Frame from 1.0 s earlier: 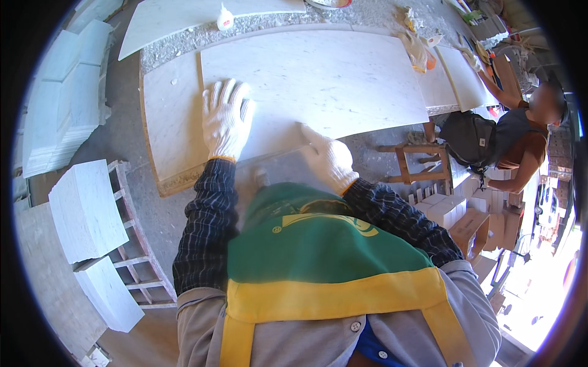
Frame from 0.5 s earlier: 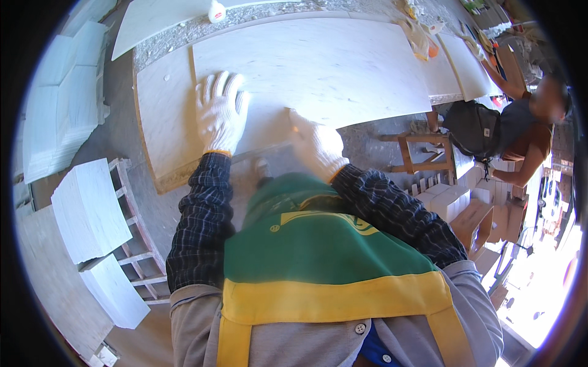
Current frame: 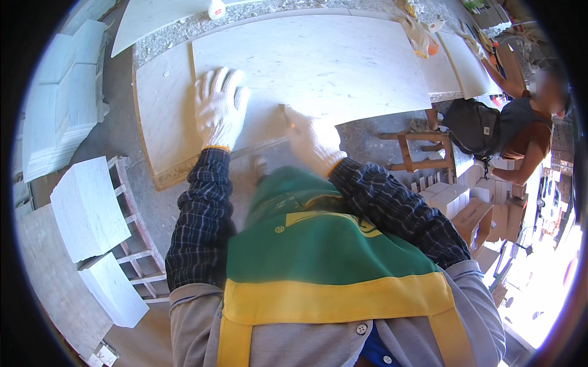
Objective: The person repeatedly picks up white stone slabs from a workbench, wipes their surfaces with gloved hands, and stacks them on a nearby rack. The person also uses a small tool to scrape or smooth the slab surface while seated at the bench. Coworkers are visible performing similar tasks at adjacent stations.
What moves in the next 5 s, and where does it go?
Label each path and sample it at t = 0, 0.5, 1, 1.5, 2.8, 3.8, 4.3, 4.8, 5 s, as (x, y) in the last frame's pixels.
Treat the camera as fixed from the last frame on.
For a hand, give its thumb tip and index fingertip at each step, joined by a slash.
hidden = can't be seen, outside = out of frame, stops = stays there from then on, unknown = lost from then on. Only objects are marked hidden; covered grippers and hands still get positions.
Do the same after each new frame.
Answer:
small flat metal scraper: (286, 113) (285, 111) (291, 113) (370, 140) (288, 134) (357, 91) outside stops
left hand: (243, 89)/(236, 73) (241, 88)/(235, 72) (242, 89)/(235, 72) (290, 143)/(294, 126) (253, 133)/(256, 122) (278, 150)/(287, 127) (278, 148)/(289, 128) (275, 143)/(288, 128) (273, 143)/(285, 129)
right hand: (291, 126)/(284, 106) (294, 127)/(287, 110) (297, 127)/(288, 113) (368, 156)/(373, 135) (300, 152)/(293, 133) (364, 104)/(370, 85) outside outside outside

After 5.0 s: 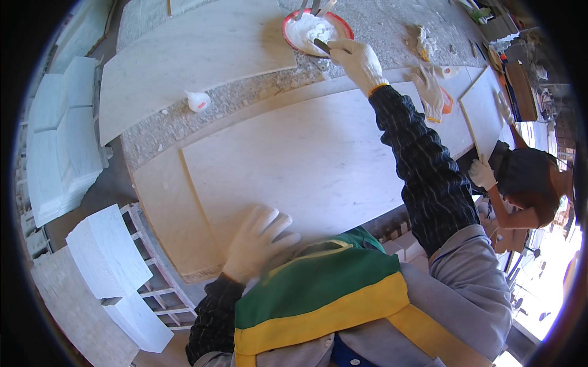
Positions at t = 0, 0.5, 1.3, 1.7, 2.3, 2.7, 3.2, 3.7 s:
small flat metal scraper: (323, 47) (329, 52) (323, 238) (306, 243) (307, 237) (312, 232) (340, 94) (341, 147)
small white glue bottle: (198, 101) (198, 101) (217, 120) (222, 130) (220, 133) (220, 131) (217, 131) (215, 129)
left hand: (283, 247)/(293, 236) (204, 124)/(172, 116) (226, 119)/(218, 109) (227, 131)/(222, 121) (226, 131)/(223, 119) (226, 132)/(224, 120) (228, 133)/(223, 125) (228, 131)/(222, 127)
right hand: (331, 52)/(331, 48) (338, 58)/(335, 53) (334, 248)/(330, 239) (316, 255)/(315, 243) (316, 250)/(316, 238) (321, 245)/(321, 232) (351, 103)/(345, 104) (354, 162)/(352, 144)

